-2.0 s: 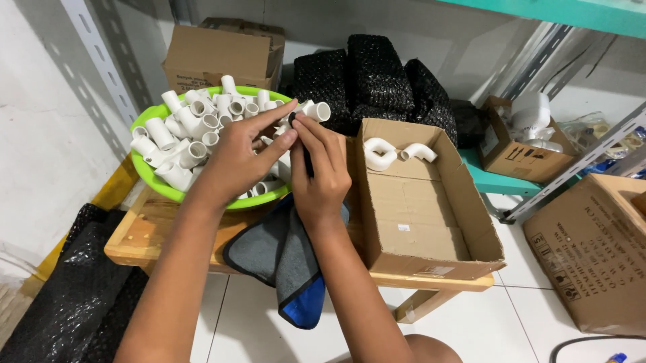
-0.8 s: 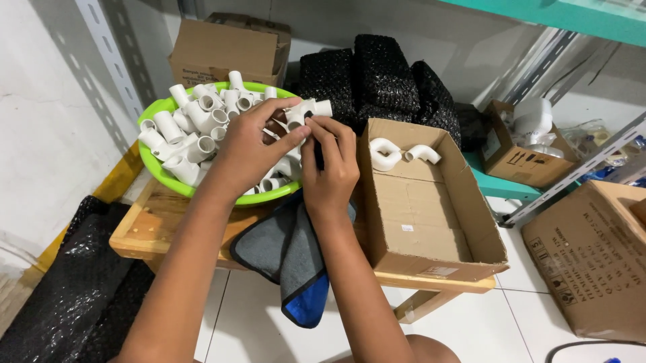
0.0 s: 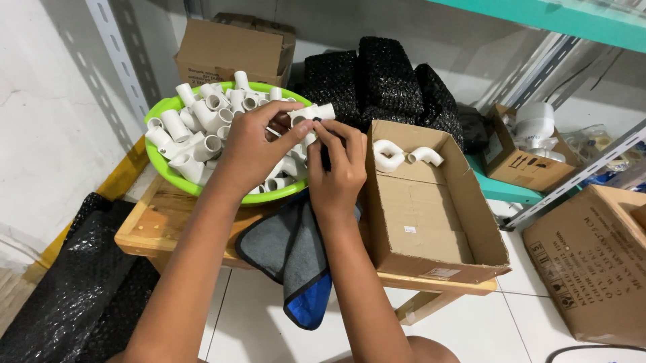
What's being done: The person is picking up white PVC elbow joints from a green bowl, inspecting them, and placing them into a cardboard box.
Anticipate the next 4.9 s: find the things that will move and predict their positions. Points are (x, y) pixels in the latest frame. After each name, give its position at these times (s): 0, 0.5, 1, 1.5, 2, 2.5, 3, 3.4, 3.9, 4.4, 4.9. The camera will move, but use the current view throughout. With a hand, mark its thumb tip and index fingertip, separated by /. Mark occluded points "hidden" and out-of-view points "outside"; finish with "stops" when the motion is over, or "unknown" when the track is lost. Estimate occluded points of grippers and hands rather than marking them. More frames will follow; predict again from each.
left hand: (312, 124)/(303, 106) (313, 143)/(310, 109) (311, 129)/(308, 102) (313, 140)/(307, 110) (312, 137)/(304, 106) stops

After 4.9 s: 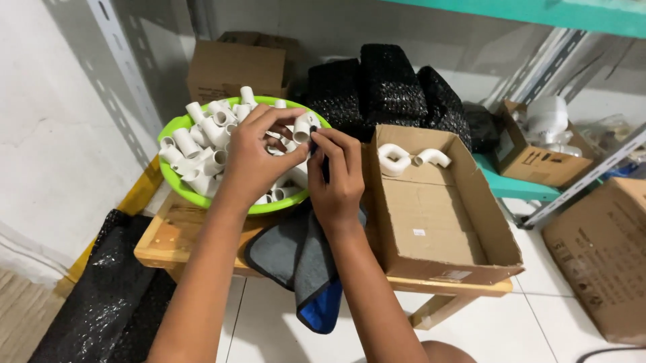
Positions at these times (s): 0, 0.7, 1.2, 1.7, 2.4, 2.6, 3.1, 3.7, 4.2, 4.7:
white PVC pipe joint: (305, 126) (300, 126) (298, 126) (297, 123) (296, 134) (299, 146) (296, 141) (279, 124) (299, 136) (389, 146)
grey and blue cloth: (306, 255) (304, 256) (303, 257) (303, 258) (302, 259) (301, 258) (302, 258) (312, 256) (319, 246) (319, 246)
left hand: (314, 143)/(302, 109) (302, 141)/(301, 107) (295, 137)/(305, 113) (296, 127)/(309, 112) (287, 125)/(309, 99) (296, 129)/(317, 114) (296, 123)/(310, 112) (270, 132)/(282, 92) (311, 152)/(297, 111) (381, 163)/(400, 130)
right hand: (324, 143)/(313, 133) (320, 144)/(310, 132) (322, 145)/(309, 133) (318, 145)/(309, 133) (318, 142)/(311, 136) (316, 142)/(310, 135) (317, 145)/(309, 137) (346, 151)/(347, 139) (336, 142)/(334, 126) (417, 163)/(420, 141)

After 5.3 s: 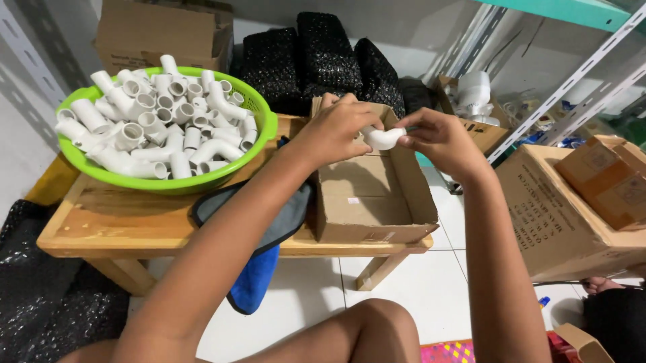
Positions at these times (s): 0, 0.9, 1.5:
left hand: (370, 152)/(377, 130) (377, 141)/(382, 141) (374, 141)/(372, 138)
right hand: (399, 143)/(399, 127) (384, 157)/(395, 145) (384, 155)/(401, 146)

